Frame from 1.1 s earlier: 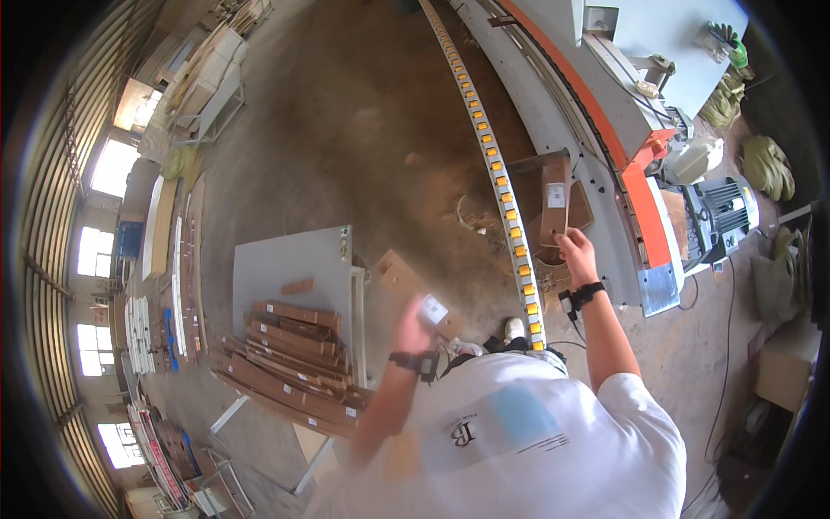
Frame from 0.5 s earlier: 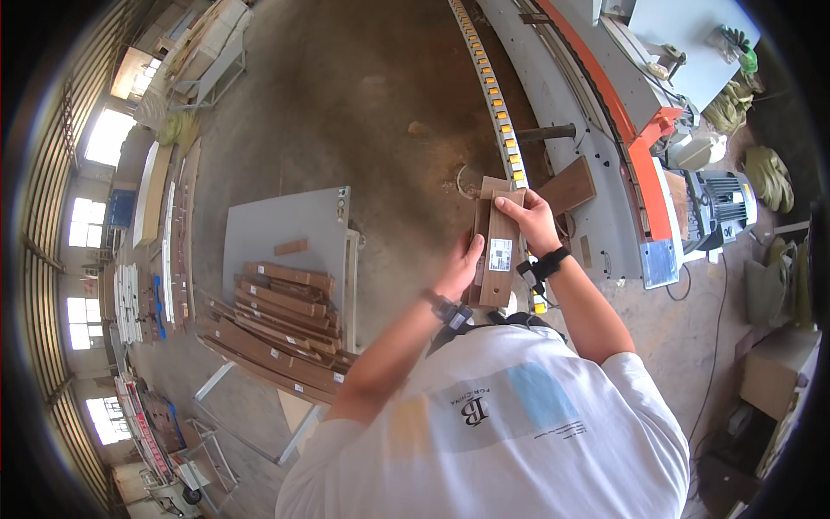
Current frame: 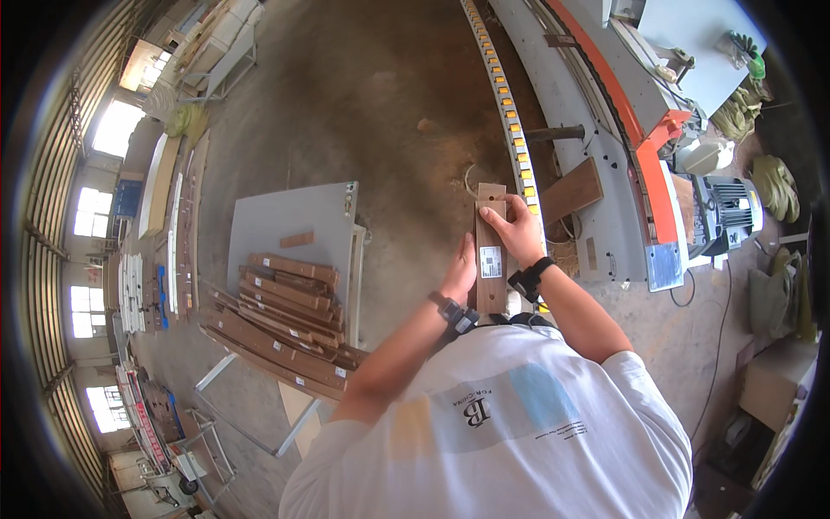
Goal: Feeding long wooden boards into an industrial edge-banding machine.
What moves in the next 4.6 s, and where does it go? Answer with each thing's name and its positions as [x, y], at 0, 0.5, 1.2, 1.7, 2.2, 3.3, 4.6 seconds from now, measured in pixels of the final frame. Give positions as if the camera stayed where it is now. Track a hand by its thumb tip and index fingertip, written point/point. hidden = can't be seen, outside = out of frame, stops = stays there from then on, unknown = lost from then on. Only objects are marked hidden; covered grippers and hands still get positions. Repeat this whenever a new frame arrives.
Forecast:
short brown wooden board with white label: [492, 249] [472, 229] [425, 241] [410, 273] [459, 233] hidden hidden
short brown wooden board with white label: [560, 40] [560, 40] [560, 40] [642, 106] [591, 186] [482, 221] [432, 236]
short brown wooden board with white label: hidden hidden outside outside outside outside [499, 238]
left hand: [466, 232]/[485, 235] [461, 217]/[479, 221] [416, 233]/[438, 231] [397, 259]/[418, 254] [452, 227]/[459, 224] [462, 240]/[473, 240] [446, 243]/[441, 229]
right hand: [485, 207]/[502, 199] [489, 249]/[500, 222] [595, 142]/[586, 147] [594, 163]/[593, 170] [567, 187]/[561, 188] [551, 167]/[550, 171] [511, 181]/[505, 181]

